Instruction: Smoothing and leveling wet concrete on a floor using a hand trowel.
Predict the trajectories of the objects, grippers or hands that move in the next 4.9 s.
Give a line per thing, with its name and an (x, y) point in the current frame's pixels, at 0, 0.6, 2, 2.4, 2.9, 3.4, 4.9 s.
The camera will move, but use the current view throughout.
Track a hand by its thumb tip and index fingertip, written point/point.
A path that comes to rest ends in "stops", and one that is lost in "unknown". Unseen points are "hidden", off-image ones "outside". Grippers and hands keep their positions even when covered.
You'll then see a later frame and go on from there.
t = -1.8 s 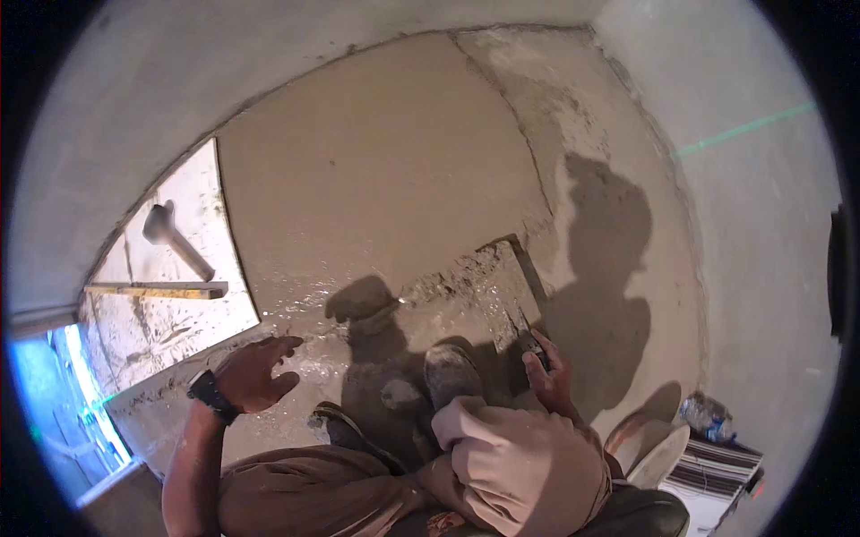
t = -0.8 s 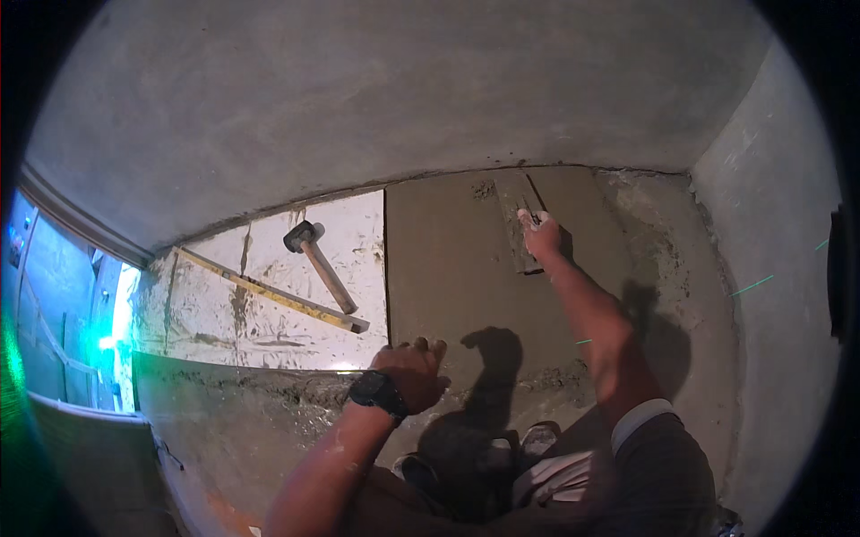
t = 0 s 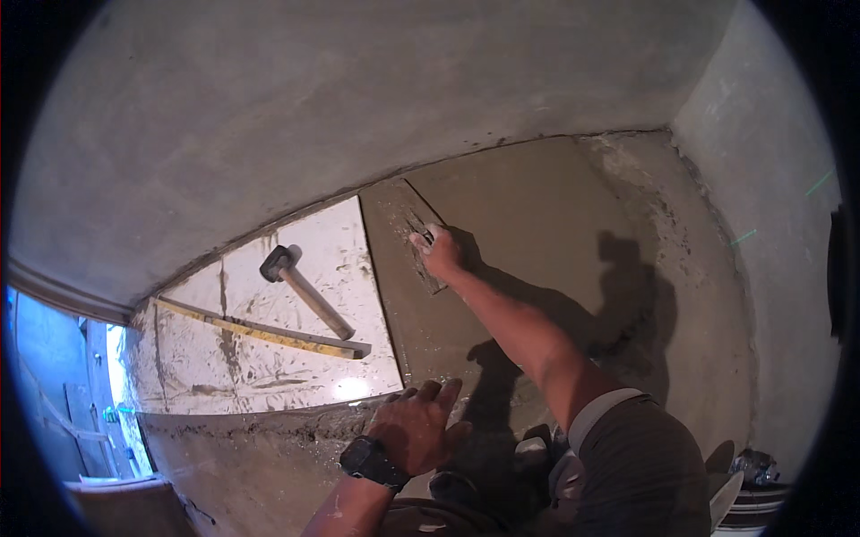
long rectangular steel trowel: (418, 238) (583, 205) (631, 215) (654, 257) (559, 190) (568, 192) (472, 294)
left hand: (468, 427)/(454, 381) (480, 428)/(471, 383) (433, 446)/(417, 406) (444, 460)/(427, 418) (474, 495)/(470, 449) (461, 505)/(477, 452) (471, 494)/(464, 449)
right hand: (412, 234)/(428, 229) (587, 204)/(593, 214) (634, 222)/(638, 233) (657, 242)/(653, 250) (559, 203)/(567, 198) (570, 185)/(574, 191) (484, 290)/(484, 288)

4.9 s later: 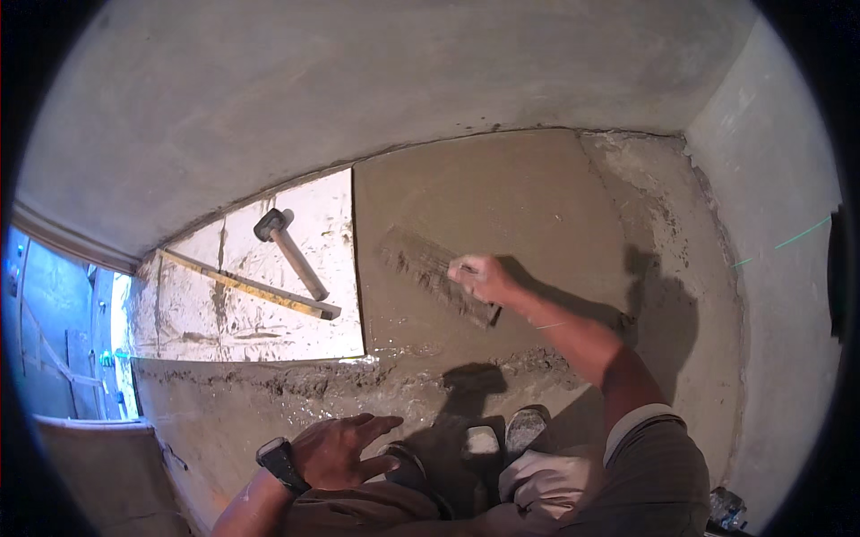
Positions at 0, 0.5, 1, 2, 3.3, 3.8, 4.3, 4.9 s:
long rectangular steel trowel: (441, 274) (446, 248) (458, 288) (464, 300) (454, 361) (456, 342) (420, 261) (425, 304)
left hand: (394, 465)/(396, 420) (390, 479)/(393, 429) (394, 482)/(397, 433) (347, 424)/(336, 384) (294, 432)/(273, 398) (309, 440)/(289, 402) (318, 457)/(297, 419) (329, 466)/(309, 425)
right hand: (451, 271)/(455, 270) (470, 312)/(472, 273) (476, 337)/(469, 307) (477, 349)/(481, 344) (473, 370)/(485, 350) (474, 355)/(481, 331) (435, 263)/(446, 249) (447, 303)/(456, 285)

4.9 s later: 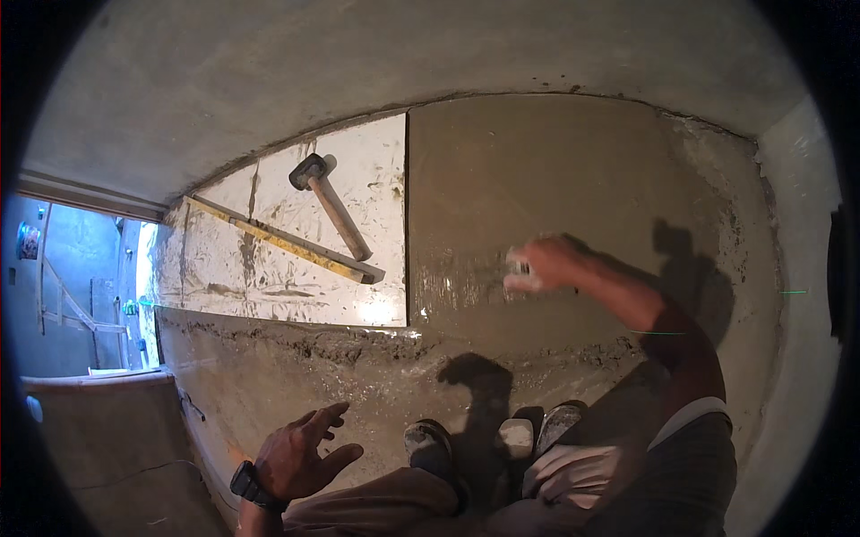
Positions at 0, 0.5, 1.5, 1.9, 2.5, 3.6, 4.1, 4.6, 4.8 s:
long rectangular steel trowel: (486, 275) (491, 181) (607, 171) (618, 191) (513, 306) (510, 307) (576, 399) (585, 391) (588, 369)
left hand: (361, 455)/(343, 405) (364, 465)/(347, 415) (365, 467)/(356, 421) (366, 465)/(354, 423) (365, 467)/(353, 425) (366, 471)/(356, 425) (394, 451)/(398, 401) (390, 464)/(391, 413) (389, 467)/(390, 417)
right hand: (512, 279)/(523, 258) (494, 192)/(512, 185) (606, 162)/(621, 165) (620, 180)/(630, 181) (526, 324)/(538, 309) (521, 316)/(529, 294) (596, 420)/(600, 391) (602, 405)/(612, 383) (599, 387)/(610, 364)

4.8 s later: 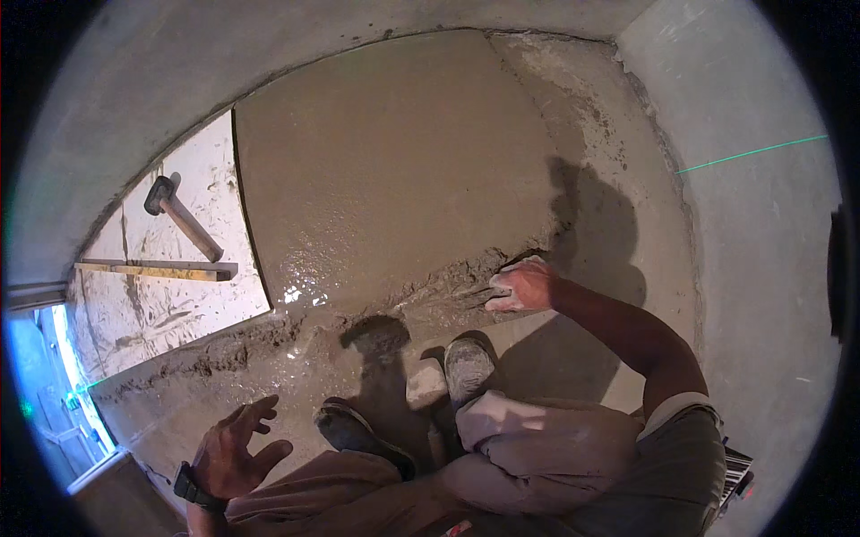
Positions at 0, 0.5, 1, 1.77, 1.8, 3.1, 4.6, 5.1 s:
long rectangular steel trowel: (473, 298) (484, 256) (459, 236) (438, 231) (428, 237) (538, 217) (496, 106) (340, 158)
left hand: (291, 452)/(271, 400) (290, 452)/(272, 402) (283, 450)/(268, 404) (275, 447)/(268, 403) (275, 446)/(268, 403) (276, 434)/(270, 390) (289, 480)/(271, 443) (297, 490)/(273, 452)
right hand: (490, 311)/(497, 287) (499, 265)/(508, 238) (469, 260)/(482, 246) (450, 242)/(461, 233) (438, 253)/(449, 240) (536, 210)/(549, 205) (484, 91)/(501, 96) (342, 155)/(351, 144)

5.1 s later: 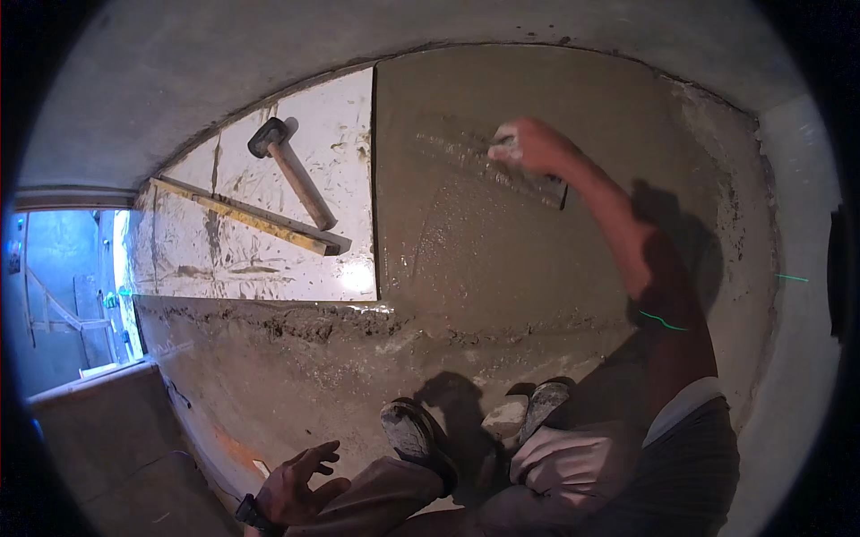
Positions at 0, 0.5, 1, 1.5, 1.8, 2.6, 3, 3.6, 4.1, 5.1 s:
long rectangular steel trowel: (490, 157) (490, 332) (636, 251) (654, 204) (540, 199) (585, 127) (659, 174) (463, 335) (611, 227) (713, 257)
left hand: (348, 488)/(334, 445) (352, 500)/(337, 451) (350, 456)/(339, 409) (349, 471)/(336, 427) (341, 484)/(325, 444) (335, 479)/(327, 442) (343, 470)/(333, 428) (347, 446)/(335, 405) (360, 446)/(351, 398) (358, 438)/(351, 392)
right hand: (495, 156)/(503, 145) (512, 346)/(514, 323) (639, 262)/(649, 252) (658, 198)/(669, 198) (549, 202)/(558, 186) (580, 115)/(595, 117) (660, 168)/(667, 183) (478, 348)/(487, 327) (637, 292)/(638, 258) (702, 268)/(714, 273)

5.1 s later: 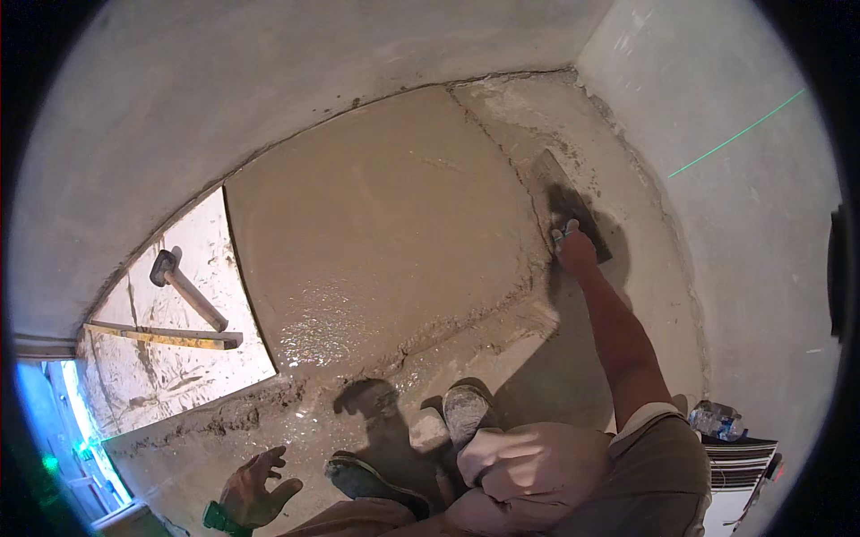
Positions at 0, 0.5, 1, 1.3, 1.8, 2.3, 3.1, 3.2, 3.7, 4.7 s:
long rectangular steel trowel: (567, 209) (508, 183) (398, 271) (398, 289) (557, 233) (448, 150) (314, 231) (321, 263) (392, 396) (596, 266)
left hand: (300, 488)/(280, 452) (299, 495)/(277, 460) (296, 504)/(274, 472) (296, 496)/(274, 463) (296, 495)/(274, 460) (308, 515)/(281, 485) outside/(298, 527) outside/(295, 526) (306, 530)/(276, 498) (349, 451)/(343, 422)
right hand: (560, 224)/(576, 222) (509, 175)/(525, 187) (408, 278)/(415, 264) (420, 307)/(427, 289) (563, 215)/(571, 222) (442, 143)/(457, 151) (314, 222)/(320, 207) (326, 253)/(328, 237) (418, 396)/(405, 376) (605, 263)/(610, 271)

